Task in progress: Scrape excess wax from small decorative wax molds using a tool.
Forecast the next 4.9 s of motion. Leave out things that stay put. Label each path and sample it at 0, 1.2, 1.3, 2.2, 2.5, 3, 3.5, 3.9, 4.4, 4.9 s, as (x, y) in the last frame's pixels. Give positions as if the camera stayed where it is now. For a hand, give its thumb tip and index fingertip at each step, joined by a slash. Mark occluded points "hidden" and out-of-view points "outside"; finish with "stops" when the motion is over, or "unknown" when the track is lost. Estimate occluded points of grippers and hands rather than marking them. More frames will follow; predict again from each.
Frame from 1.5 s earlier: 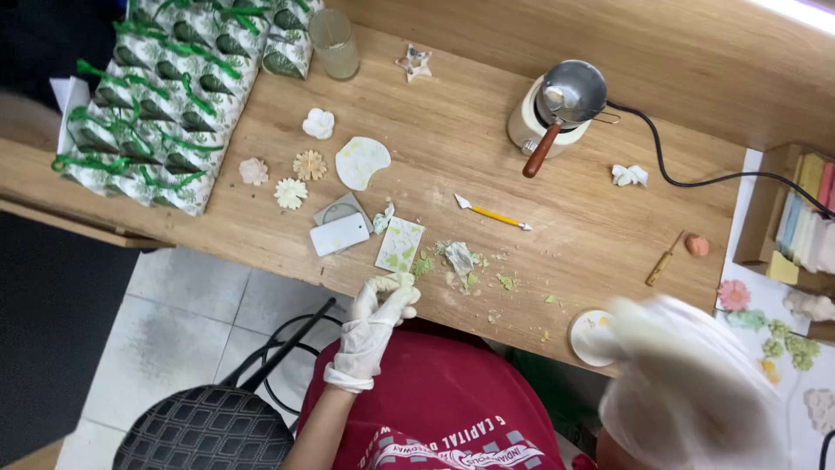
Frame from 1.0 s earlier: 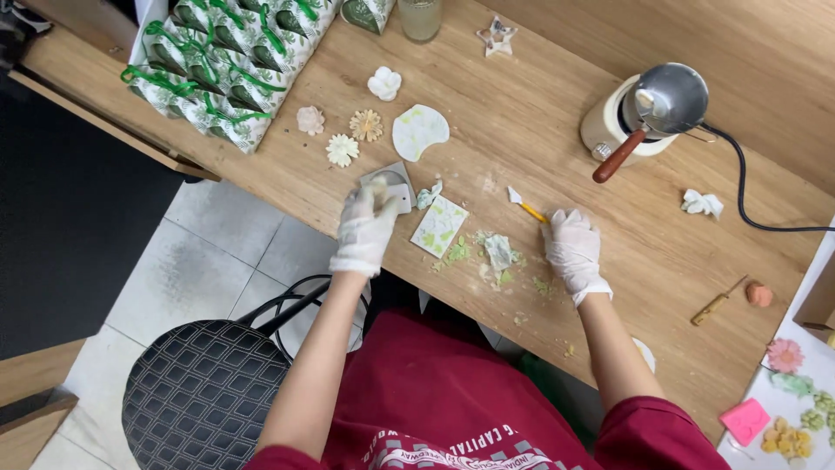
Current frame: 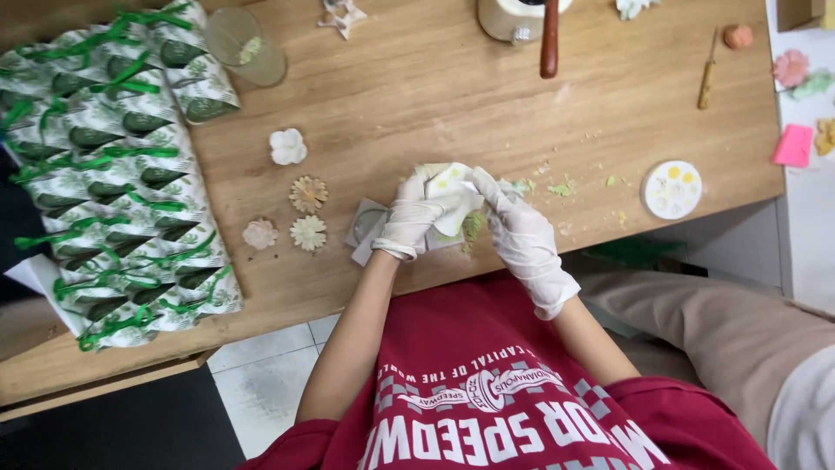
yellow-handled scraping tool with white tips: hidden hidden hidden hidden (519, 212) (536, 221) (549, 231) (534, 222) (535, 221) hidden
white rounded silicone mold with a notch: (451, 196) (490, 206) (493, 207) (483, 187) (479, 183) (488, 199) (483, 194) (480, 214) (481, 209) (488, 197)
left hand: (459, 198)/(448, 166) (493, 218)/(482, 199) (495, 224)/(484, 201) (461, 193)/(460, 181) (452, 194)/(455, 181) (456, 205)/(463, 197) (444, 202)/(455, 201) (458, 210)/(466, 202) (475, 227)/(471, 205) (471, 223)/(472, 208)
right hand: (494, 213)/(478, 176) (511, 231)/(497, 195) (514, 228)/(499, 192) (522, 242)/(501, 209) (506, 228)/(491, 193) (500, 222)/(478, 194) (515, 235)/(483, 209) (501, 218)/(479, 186) (501, 220)/(480, 186) (482, 232)/(467, 202)

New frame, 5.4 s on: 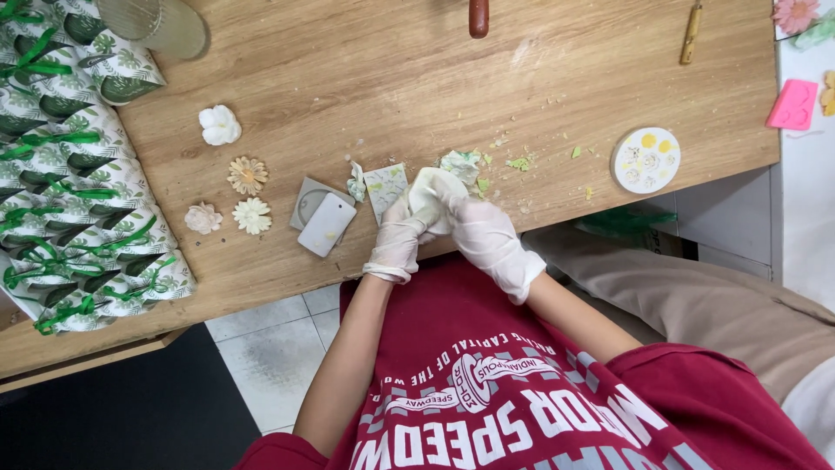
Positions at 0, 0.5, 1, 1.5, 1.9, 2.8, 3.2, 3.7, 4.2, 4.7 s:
yellow-handled scraping tool with white tips: hidden hidden (491, 228) hidden hidden hidden (568, 158) (557, 140) (564, 123) (520, 162)
white rounded silicone mold with a notch: (433, 200) (428, 208) (431, 221) (430, 218) (421, 196) (428, 208) (360, 117) (357, 103) stops
large crumpled green-stained tissue: (461, 166) (461, 166) (461, 166) (461, 166) (461, 166) (461, 166) (461, 166) (466, 151) (359, 117) (390, 58)
left hand: (437, 209)/(434, 185) (437, 218)/(433, 191) (438, 231)/(435, 201) (436, 230)/(431, 198) (420, 212)/(405, 186) (432, 225)/(415, 193) (353, 129)/(314, 69) (462, 157)/(458, 138) (374, 124)/(354, 114) (388, 63)/(373, 30)
right hand: (451, 211)/(439, 192) (448, 207)/(437, 173) (455, 215)/(437, 177) (463, 217)/(451, 175) (470, 242)/(453, 206) (473, 209)/(462, 190) (563, 154)/(571, 156) (551, 135)/(554, 148) (560, 112)/(560, 122) (525, 162)/(516, 156)

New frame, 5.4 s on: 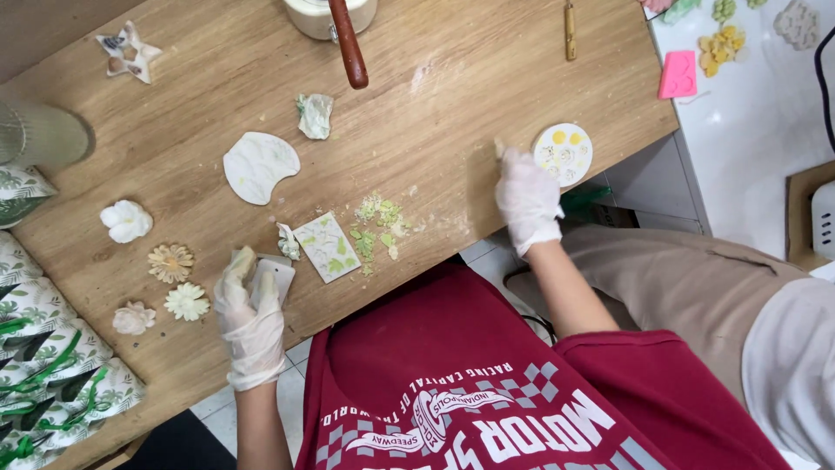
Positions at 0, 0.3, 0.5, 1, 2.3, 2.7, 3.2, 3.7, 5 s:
yellow-handled scraping tool with white tips: (505, 159) (412, 201) (468, 187) (476, 174) (410, 201) (378, 144) (377, 151) (360, 98) (309, 149)
white rounded silicone mold with a notch: (260, 167) (260, 167) (260, 167) (260, 167) (260, 167) (260, 167) (260, 167) (259, 180) (134, 213)
large crumpled green-stained tissue: (314, 115) (314, 115) (314, 115) (314, 115) (314, 115) (314, 115) (314, 115) (297, 77) (166, 220)
left hand: (269, 275)/(249, 255) (264, 298)/(253, 283) (253, 314)/(247, 299) (237, 332)/(233, 320) (236, 364)/(229, 352) (240, 374)/(231, 362) (233, 363)/(222, 356) (278, 199)/(205, 160) (154, 237)/(131, 220)
right hand: (510, 165)/(506, 162) (419, 208)/(412, 188) (472, 190)/(460, 180) (468, 174)/(475, 176) (378, 214)/(382, 205) (348, 157)/(343, 152) (353, 159)/(351, 150) (316, 99)/(328, 96) (291, 202)/(291, 164)

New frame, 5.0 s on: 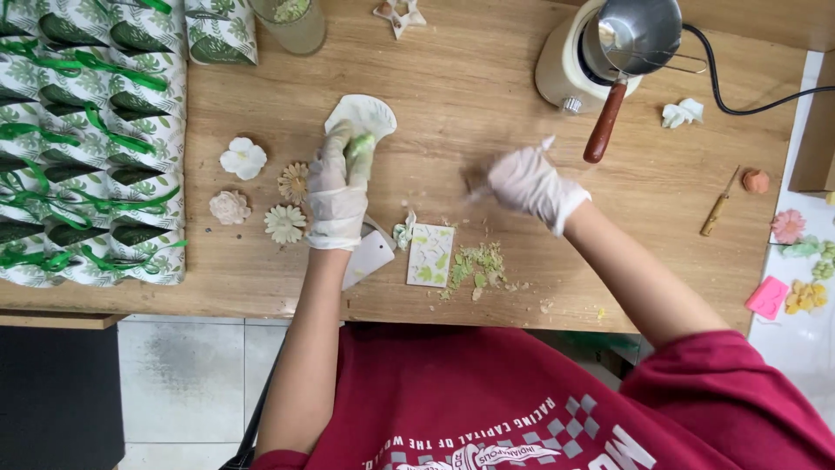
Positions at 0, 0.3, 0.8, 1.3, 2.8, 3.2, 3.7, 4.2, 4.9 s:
yellow-handled scraping tool with white tips: (509, 170) (504, 106) (471, 94) (448, 147) (472, 197) (535, 264) (462, 285) (458, 295) (454, 291)
white rounded silicone mold with a notch: (360, 124) (363, 133) (353, 127) (340, 124) stops
large crumpled green-stained tissue: (361, 144) (351, 129) (338, 117) (326, 122) stops
small twisted tissue scrap: (404, 231) (404, 231) (404, 231) (412, 222) (360, 205) stops
left hand: (366, 153)/(359, 128) (354, 138)/(336, 110) (367, 159)/(340, 108) (417, 243)/(401, 229) (426, 258)/(397, 261) (415, 263)/(414, 262) (425, 267)/(426, 262) (421, 266)/(418, 260) (438, 267)/(430, 258)
right hand: (463, 198)/(478, 170) (471, 98)/(481, 96) (448, 79)/(450, 105) (426, 173)/(429, 164) (456, 218)/(455, 211) (519, 248)/(514, 241) (460, 291)/(455, 267) (470, 312)/(463, 268) (459, 293)/(453, 273)

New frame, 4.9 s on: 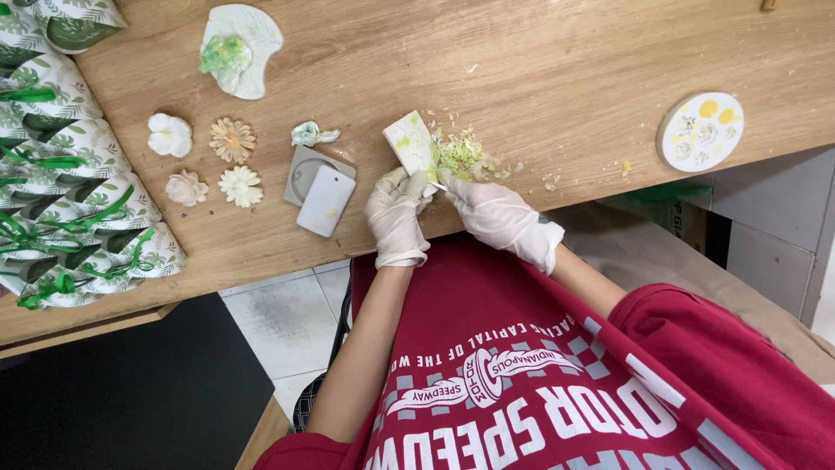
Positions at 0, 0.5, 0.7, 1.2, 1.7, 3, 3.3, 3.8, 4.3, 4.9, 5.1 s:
yellow-handled scraping tool with white tips: (449, 192) (468, 171) (472, 177) (474, 166) (477, 165) (465, 173) (463, 166) (443, 181) (441, 179) (444, 180) (453, 176)
white rectangular mold with green wax: (412, 150) (435, 135) (436, 134) (440, 135) (439, 134) (424, 139) (419, 146) (417, 168) (412, 170) (422, 156) (423, 157)
left hand: (420, 173)/(412, 165) (444, 160)/(433, 151) (446, 159)/(434, 150) (450, 157)/(441, 149) (449, 155)/(440, 149) (432, 158)/(427, 157) (420, 167)/(412, 167) (421, 185)/(408, 189) (418, 181)/(400, 180) (430, 170)/(411, 167) (428, 171)/(409, 170)
right hand: (452, 194)/(443, 172) (478, 187)/(467, 161) (482, 189)/(481, 175) (489, 188)/(485, 173) (490, 186)/(488, 175) (475, 186)/(479, 168) (473, 182)/(479, 154) (461, 189)/(454, 157) (459, 200)/(452, 155) (452, 191)/(450, 170) (454, 185)/(456, 171)

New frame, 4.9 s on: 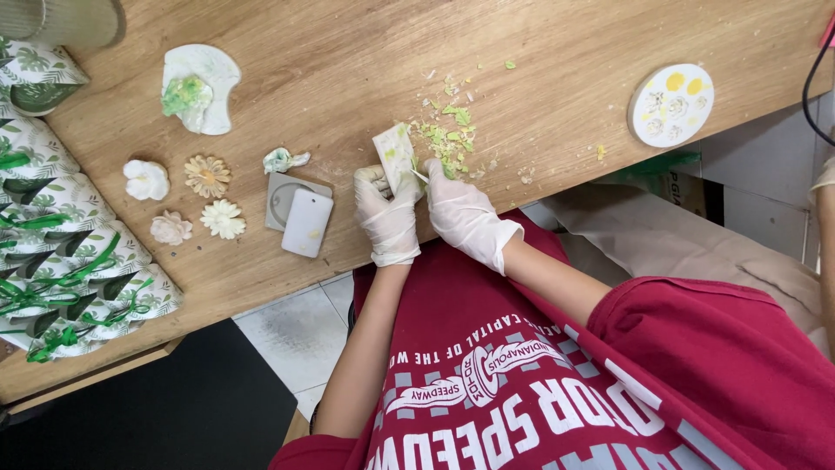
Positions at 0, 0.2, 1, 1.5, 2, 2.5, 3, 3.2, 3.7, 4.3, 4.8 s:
yellow-handled scraping tool with white tips: (427, 180) (435, 175) (434, 164) (446, 189) (443, 181) (437, 176) (437, 175) (439, 175) (434, 176) (430, 168) (431, 170)
white rectangular mold with green wax: (398, 161) (400, 161) (396, 173) (391, 173) (393, 175) stops
left hand: (409, 173)/(390, 173) (408, 174)/(388, 175) (407, 179)/(386, 178) (416, 184)/(382, 177) (419, 183)/(384, 170) stops
right hand: (435, 190)/(432, 169) (437, 184)/(438, 169) (440, 176)/(446, 164) (454, 197)/(445, 191) (454, 192)/(443, 181) (443, 188)/(436, 178) (452, 191)/(441, 176) (454, 189)/(444, 175) (446, 188)/(436, 174) (443, 182)/(439, 164) (444, 180)/(435, 169)

